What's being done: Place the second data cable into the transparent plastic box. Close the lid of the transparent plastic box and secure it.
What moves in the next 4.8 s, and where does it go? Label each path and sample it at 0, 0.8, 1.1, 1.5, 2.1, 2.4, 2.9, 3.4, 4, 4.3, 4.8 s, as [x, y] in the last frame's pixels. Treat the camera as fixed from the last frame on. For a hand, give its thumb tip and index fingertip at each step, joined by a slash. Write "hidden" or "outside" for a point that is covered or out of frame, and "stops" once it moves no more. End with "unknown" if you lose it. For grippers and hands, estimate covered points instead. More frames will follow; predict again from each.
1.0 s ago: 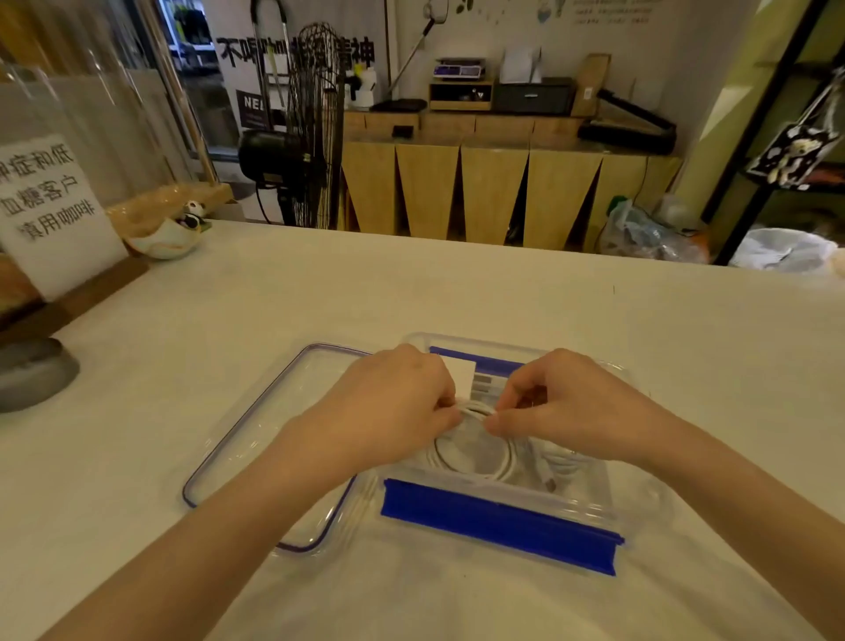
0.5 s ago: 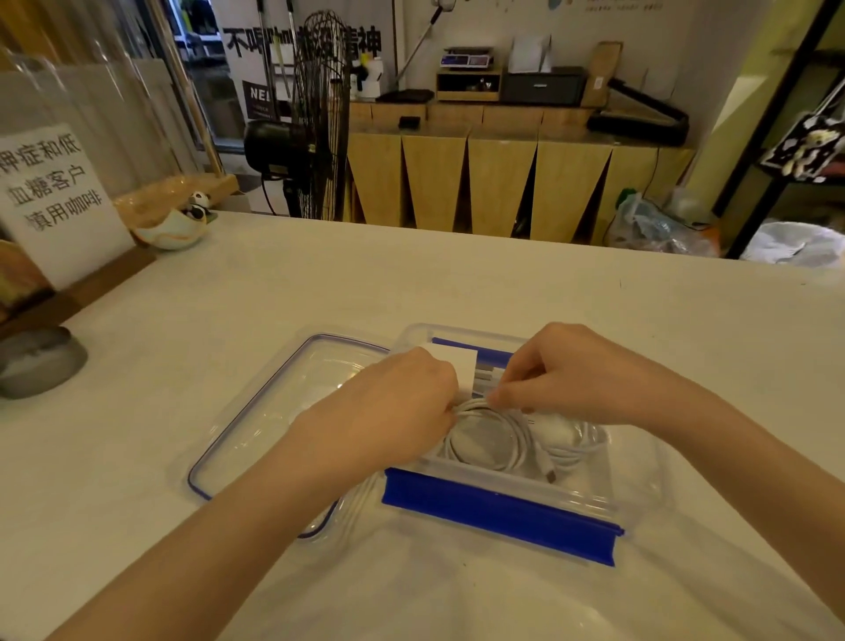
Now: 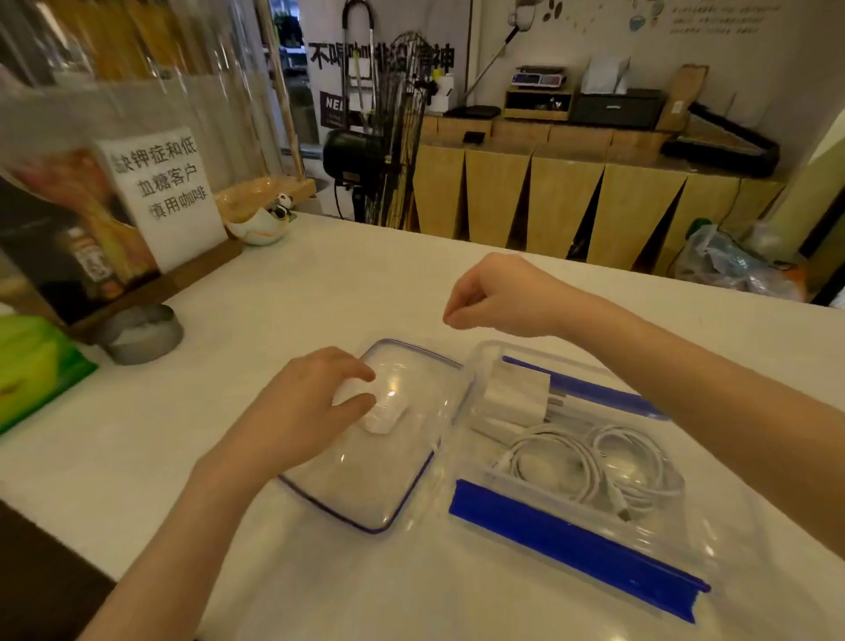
clear plastic lid with blue rim: [376, 434] [366, 326] [498, 234] [679, 367] [624, 428] [622, 433] [625, 444] [617, 445] [602, 447] [612, 454] [616, 446]
left hand: [378, 388]/[383, 366] [291, 287]/[300, 285] [400, 252]/[415, 207] [535, 415]/[538, 354] [528, 488]/[537, 431] [529, 496]/[535, 454] [528, 498]/[533, 459] [525, 497]/[532, 459] [506, 509]/[538, 449] [523, 517]/[542, 454] [539, 507]/[545, 454]
right hand: [443, 315]/[437, 315] [460, 244]/[458, 255] [635, 195]/[623, 189] outside/[816, 352] [779, 604]/[761, 434] [780, 606]/[753, 440] [774, 586]/[740, 461] [645, 540]/[620, 482] [622, 557]/[625, 482] [636, 557]/[618, 482] [645, 547]/[615, 490]

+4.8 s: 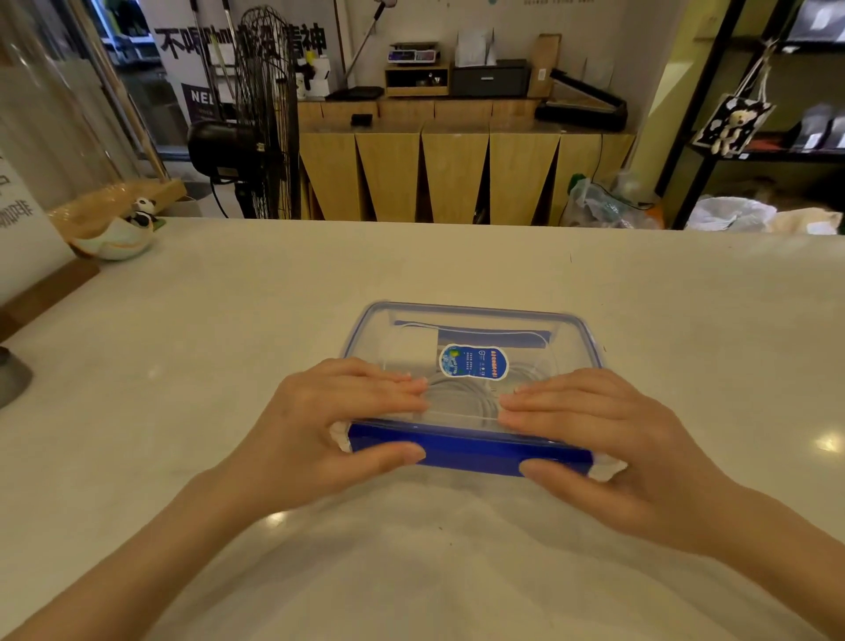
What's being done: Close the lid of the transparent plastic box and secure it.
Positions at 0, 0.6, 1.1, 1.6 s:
left hand: [428, 446]/[432, 398] [427, 301]/[419, 323] [417, 295]/[420, 291] [415, 297]/[415, 298]
right hand: [521, 454]/[496, 413] [499, 310]/[502, 322] [497, 303]/[493, 301] [502, 300]/[498, 301]

